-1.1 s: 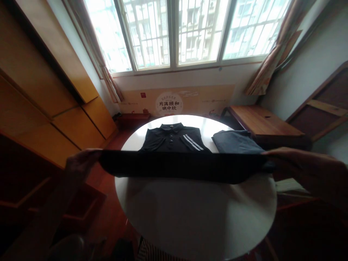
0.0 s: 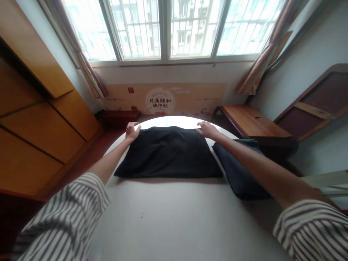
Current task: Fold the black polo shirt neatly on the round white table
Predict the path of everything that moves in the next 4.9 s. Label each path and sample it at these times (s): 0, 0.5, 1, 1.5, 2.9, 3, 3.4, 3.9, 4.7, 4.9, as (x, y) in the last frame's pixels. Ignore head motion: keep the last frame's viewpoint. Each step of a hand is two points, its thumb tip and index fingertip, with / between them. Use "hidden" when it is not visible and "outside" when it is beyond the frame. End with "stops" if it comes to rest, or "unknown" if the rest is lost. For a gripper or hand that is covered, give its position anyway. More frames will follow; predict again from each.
black polo shirt: (170, 152) (169, 153) (172, 196) (170, 193) (176, 198) (176, 197) (175, 192) (176, 195) (171, 195) (170, 194)
left hand: (140, 127)/(139, 126) (129, 175)/(139, 171) (102, 230)/(118, 224) (161, 166)/(164, 156) (164, 157)/(165, 152) (170, 150)/(169, 147) (183, 152)/(173, 152) (175, 155)/(173, 151) (173, 234)/(182, 225) (168, 232)/(178, 221)
right hand: (195, 132)/(196, 128) (213, 177)/(208, 176) (240, 246)/(231, 244) (174, 168)/(172, 158) outside outside/(160, 255) (161, 246)/(155, 222) (168, 256)/(164, 236) (171, 160)/(170, 151) (175, 162)/(171, 155)

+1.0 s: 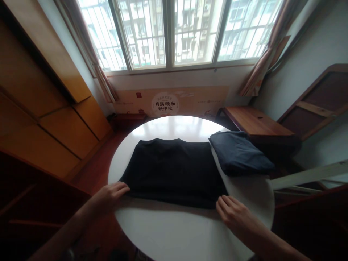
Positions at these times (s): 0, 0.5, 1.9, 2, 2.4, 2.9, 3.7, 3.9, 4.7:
black polo shirt: (173, 173) (172, 174) (176, 174) (177, 174) (176, 173) (177, 173) (173, 173) (172, 172) (148, 176)
left hand: (122, 192)/(133, 190) (165, 153)/(168, 146) (167, 146)/(169, 143) (172, 141)/(172, 140) (183, 143)/(175, 144) (176, 144)/(175, 142) (173, 198)/(180, 193) (170, 196)/(177, 190) unknown
right hand: (225, 208)/(219, 208) (176, 154)/(174, 147) (170, 227)/(162, 219) (169, 215)/(163, 207) (164, 207)/(160, 191) (169, 209)/(166, 198) (173, 148)/(173, 142) (176, 149)/(174, 146) (199, 124)/(197, 108)

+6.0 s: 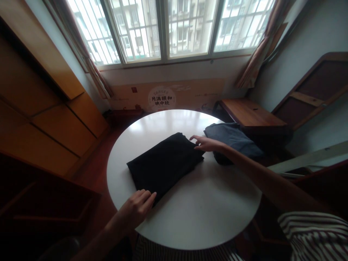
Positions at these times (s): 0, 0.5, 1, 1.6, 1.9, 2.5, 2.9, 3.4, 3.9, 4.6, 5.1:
black polo shirt: (164, 165) (162, 165) (166, 169) (164, 134) (168, 134) (175, 172) (174, 172) (175, 171) (175, 172) (174, 172) (178, 171)
left hand: (151, 202)/(160, 196) (171, 196)/(172, 173) (145, 161)/(142, 155) (131, 134)/(133, 131) (134, 150)/(144, 147) (165, 161)/(168, 154) (153, 155)/(155, 148) (164, 152)/(167, 146) (176, 196)/(182, 177) (137, 173)/(132, 166) (150, 171)/(150, 167)
right hand: (195, 149)/(190, 141) (165, 151)/(163, 142) (177, 141)/(174, 138) (192, 123)/(192, 123) (206, 143)/(197, 142) (179, 161)/(176, 153) (185, 160)/(188, 149) (167, 240)/(156, 205) (200, 194)/(198, 174) (176, 193)/(171, 176) (175, 194)/(170, 178)

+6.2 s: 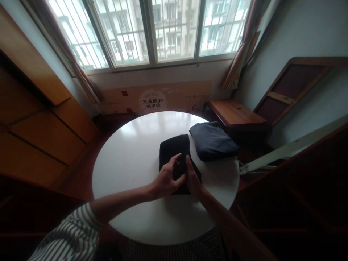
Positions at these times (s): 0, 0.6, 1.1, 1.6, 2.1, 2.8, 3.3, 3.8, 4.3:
black polo shirt: (178, 164) (180, 165) (181, 166) (182, 170) (181, 169) (179, 166) (163, 135) (165, 155) (167, 157)
left hand: (184, 174)/(180, 153) (176, 189)/(186, 177) (180, 194)/(190, 189) (167, 196)/(164, 197) (169, 187)/(162, 191) (167, 146)/(163, 139) (152, 152)/(161, 145) (158, 176)/(162, 173) (173, 158)/(174, 158)
right hand: (186, 156)/(175, 155) (186, 157)/(181, 145) (185, 147)/(186, 132) (160, 148)/(163, 146) (167, 149)/(171, 146) (179, 144)/(177, 139) (182, 148)/(171, 146) (175, 176)/(173, 172) (175, 161)/(175, 165)

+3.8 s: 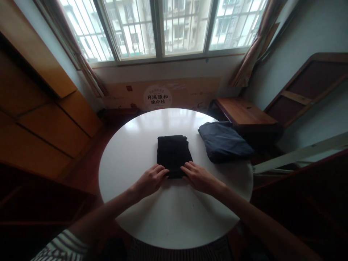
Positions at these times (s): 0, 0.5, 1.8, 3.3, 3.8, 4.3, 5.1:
left hand: (166, 177)/(170, 174) (182, 159)/(182, 158) (188, 179)/(189, 177) (156, 181)/(157, 184) (191, 179)/(189, 167) (192, 179)/(193, 174) (191, 193)/(198, 179)
right hand: (184, 177)/(181, 173) (184, 162)/(184, 166) (179, 137)/(179, 139) (160, 138)/(161, 140) (182, 134)/(183, 139) (184, 139)/(183, 144) (176, 134)/(175, 133)

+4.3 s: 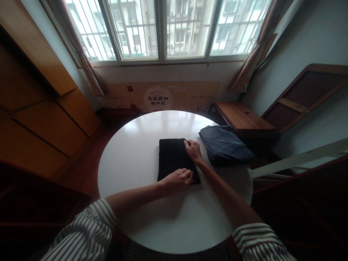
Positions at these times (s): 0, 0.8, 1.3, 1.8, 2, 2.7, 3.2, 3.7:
black polo shirt: (177, 160) (177, 160) (176, 161) (178, 156) (189, 150) (226, 141) (224, 139) (224, 143)
left hand: (192, 182)/(193, 177) (192, 196)/(199, 182) (167, 145)/(161, 144) (170, 141)/(167, 133) (178, 131)/(175, 120) (225, 147)/(221, 146) (218, 150)/(210, 158) (233, 165)/(237, 154)
right hand: (184, 141)/(184, 146) (177, 136)/(176, 135) (178, 147)/(184, 139) (184, 148)/(185, 142) (200, 142)/(207, 127) (225, 126)/(229, 118) (223, 127)/(231, 114) unknown

